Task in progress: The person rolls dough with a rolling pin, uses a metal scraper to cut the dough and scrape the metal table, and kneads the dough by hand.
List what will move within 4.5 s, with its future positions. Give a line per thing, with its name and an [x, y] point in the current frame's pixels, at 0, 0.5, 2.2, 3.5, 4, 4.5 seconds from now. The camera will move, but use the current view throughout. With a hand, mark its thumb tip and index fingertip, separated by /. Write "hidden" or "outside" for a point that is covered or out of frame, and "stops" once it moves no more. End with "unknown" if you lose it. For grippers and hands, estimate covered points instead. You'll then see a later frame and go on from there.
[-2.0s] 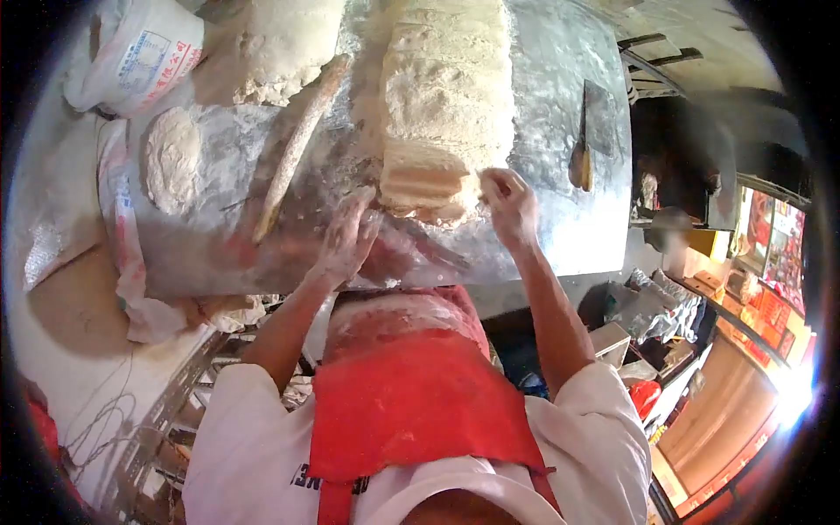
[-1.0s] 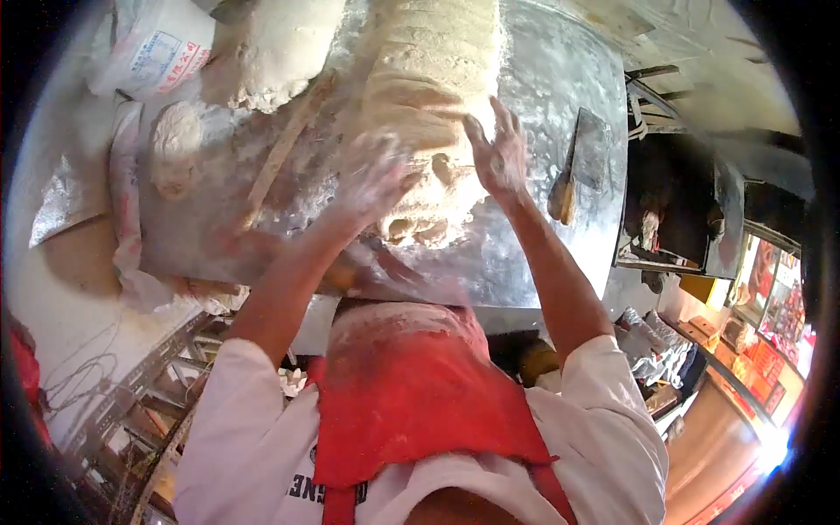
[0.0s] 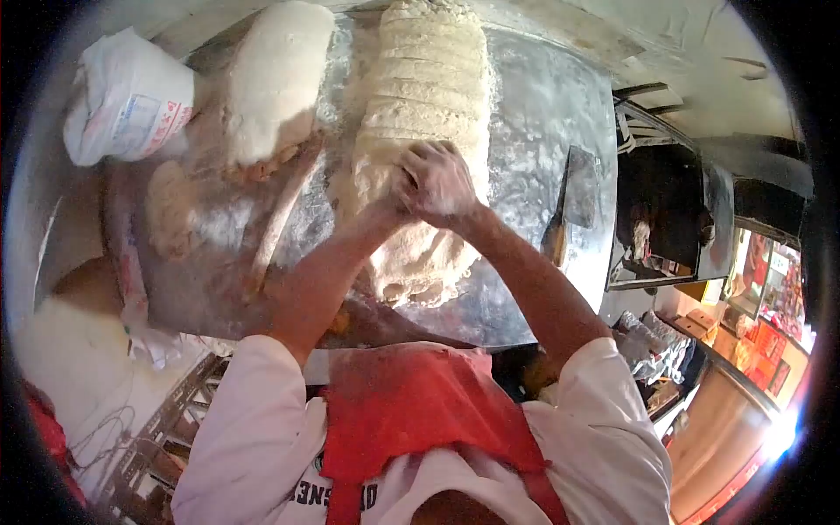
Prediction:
large slab of dough: [424, 151] [424, 133] [430, 143] [420, 124] [423, 125] [421, 165]
left hand: [443, 208]/[443, 184] [449, 131]/[447, 120] [475, 190]/[474, 174] [420, 97]/[411, 79] [414, 158]/[410, 153] [399, 242]/[388, 234]
right hand: [400, 180]/[403, 163] [408, 103]/[408, 100] [467, 167]/[468, 156] [382, 73]/[388, 68] [396, 142]/[399, 134] [381, 242]/[382, 232]

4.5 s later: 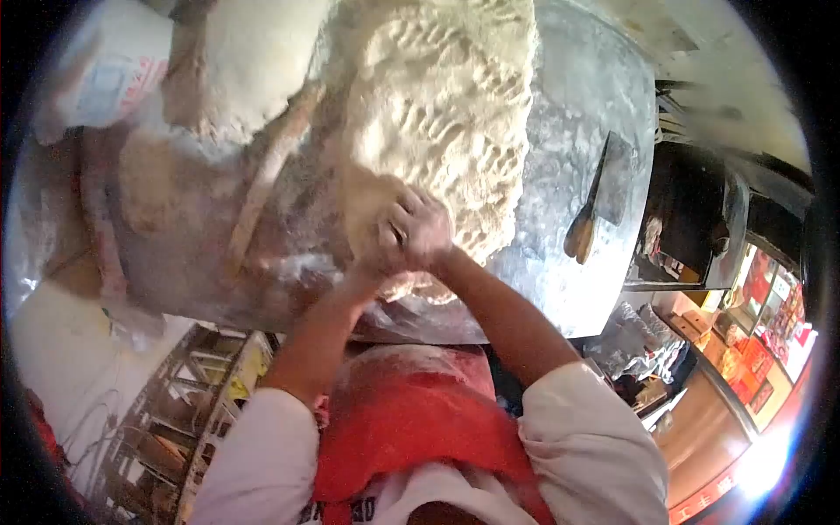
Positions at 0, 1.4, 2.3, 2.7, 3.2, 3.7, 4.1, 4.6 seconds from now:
large slab of dough: [440, 131] [430, 119] [439, 104] [439, 112] [437, 107] [440, 111] [447, 115] [447, 115]
left hand: [404, 218]/[392, 208] [477, 173]/[489, 129] [500, 39]/[501, 14] [508, 84]/[502, 40] [459, 243]/[453, 186] [445, 249]/[448, 209] unknown
right hand: [386, 224]/[388, 212] [489, 157]/[514, 125] outside [470, 82]/[476, 49] [436, 203]/[440, 162] [466, 258]/[496, 208] unknown

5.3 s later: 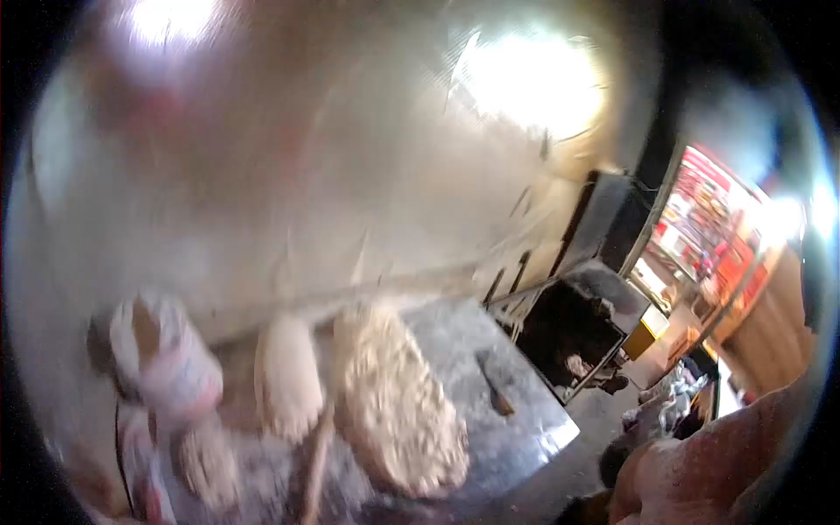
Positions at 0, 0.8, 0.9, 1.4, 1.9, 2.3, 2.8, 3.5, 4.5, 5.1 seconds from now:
right hand: [589, 487]/[613, 462] [391, 455]/[391, 430] [401, 478]/[404, 461] [420, 522]/[425, 508] [400, 505]/[403, 489] [396, 506]/[398, 494] [413, 514]/[418, 506] [474, 507]/[470, 497] [503, 462]/[500, 455] [424, 409]/[427, 390]

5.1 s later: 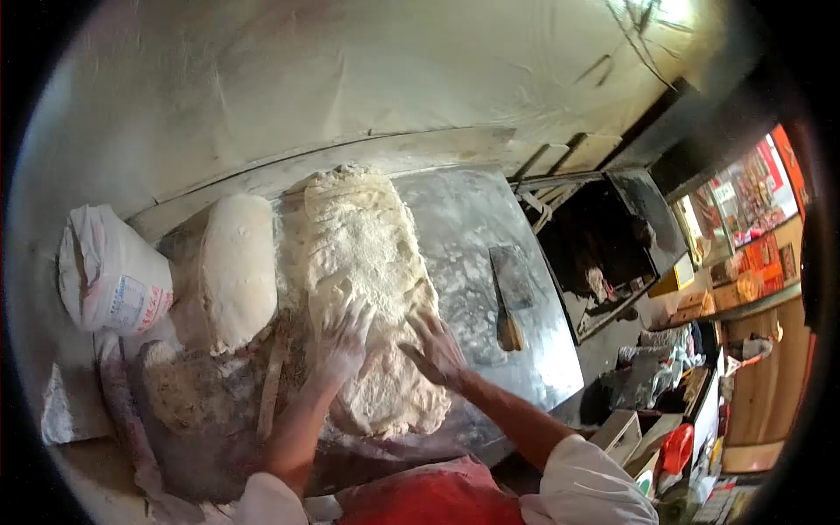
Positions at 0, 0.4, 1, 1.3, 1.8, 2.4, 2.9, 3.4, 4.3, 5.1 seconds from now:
large slab of dough: [371, 299] [368, 286] [372, 299] [372, 298] [368, 294] [371, 303] [378, 339] stops
left hand: [378, 339]/[369, 308] [369, 268]/[355, 247] [375, 332]/[363, 305] [398, 374]/[380, 332] [315, 204]/[302, 200] [318, 216]/[293, 201] [350, 409]/[355, 394] [393, 337]/[398, 316] [413, 367]/[404, 332] [372, 388]/[360, 356]
right hand: [402, 347]/[411, 315] [340, 250]/[339, 227] [350, 311]/[345, 282] [360, 360]/[351, 325] [380, 191]/[399, 175] [382, 211]/[381, 190] [440, 383]/[442, 351] [389, 350]/[383, 319] [391, 349]/[376, 331] [392, 375]/[388, 340]

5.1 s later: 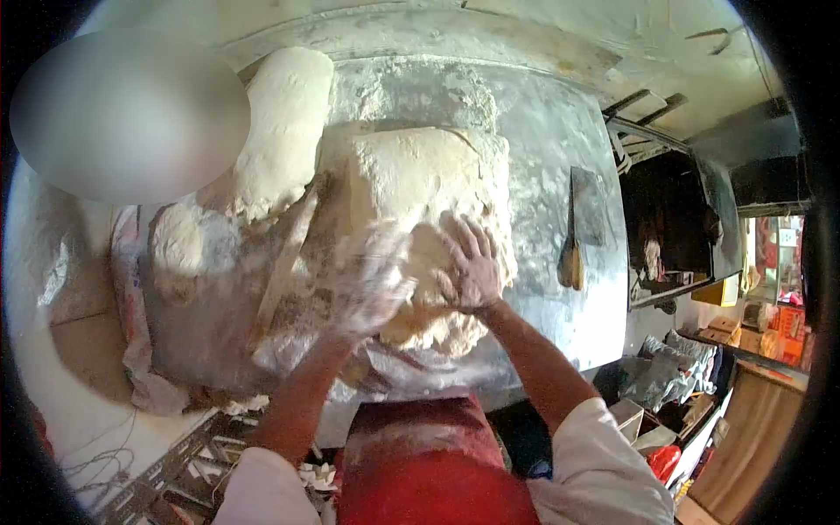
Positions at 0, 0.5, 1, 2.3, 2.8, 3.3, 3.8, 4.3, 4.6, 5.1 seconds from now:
large slab of dough: [428, 230] [453, 224] [438, 189] [418, 195] [421, 202] [425, 213] [425, 200] [429, 183] [432, 193] [429, 209]
left hand: [407, 281]/[404, 237] [463, 220]/[474, 177] [469, 175]/[460, 151] [391, 169]/[381, 151] [402, 244]/[391, 221] [366, 285]/[385, 264] [441, 220]/[434, 198] [478, 166]/[473, 152] [475, 185]/[471, 175] [466, 262]/[455, 230]
right hand: [435, 273]/[442, 227] [479, 177]/[482, 141] [445, 161]/[440, 127] [360, 172]/[351, 143] [365, 251]/[353, 218] [376, 274]/[365, 249] [419, 218]/[412, 195] [449, 142]/[453, 127] [456, 151]/[460, 145] [441, 225]/[443, 202]

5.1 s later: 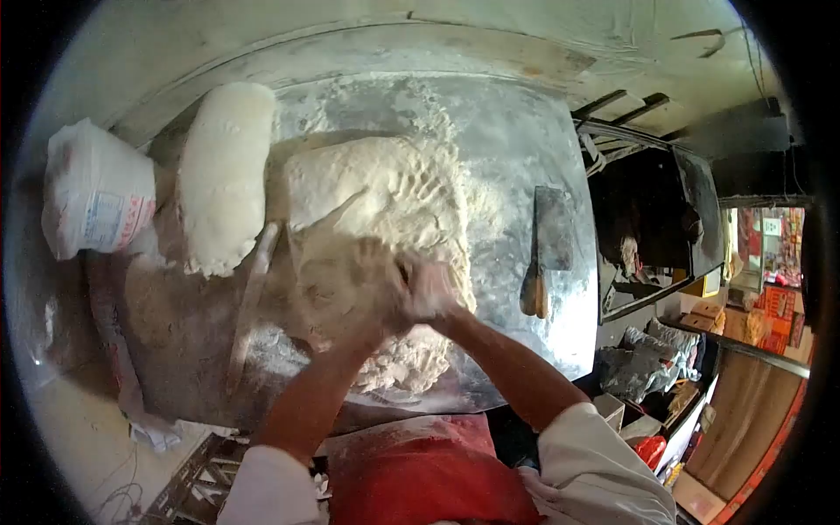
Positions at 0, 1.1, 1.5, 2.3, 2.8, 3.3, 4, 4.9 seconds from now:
large slab of dough: [378, 256] [378, 249] [379, 256] [374, 242] [374, 247] [378, 305] [381, 303] [372, 295]
left hand: [421, 302]/[408, 270] [366, 297]/[354, 284] [411, 336]/[412, 314] [404, 239]/[396, 221] [324, 147]/[325, 136] [337, 331]/[336, 306] [409, 324]/[401, 279] [336, 285]/[318, 246]
right hand: [388, 280]/[390, 254] [347, 287]/[347, 276] [378, 320]/[376, 293] [379, 227]/[381, 205] [397, 170]/[392, 134] [431, 307]/[440, 284] [363, 335]/[353, 294] [416, 282]/[425, 236]

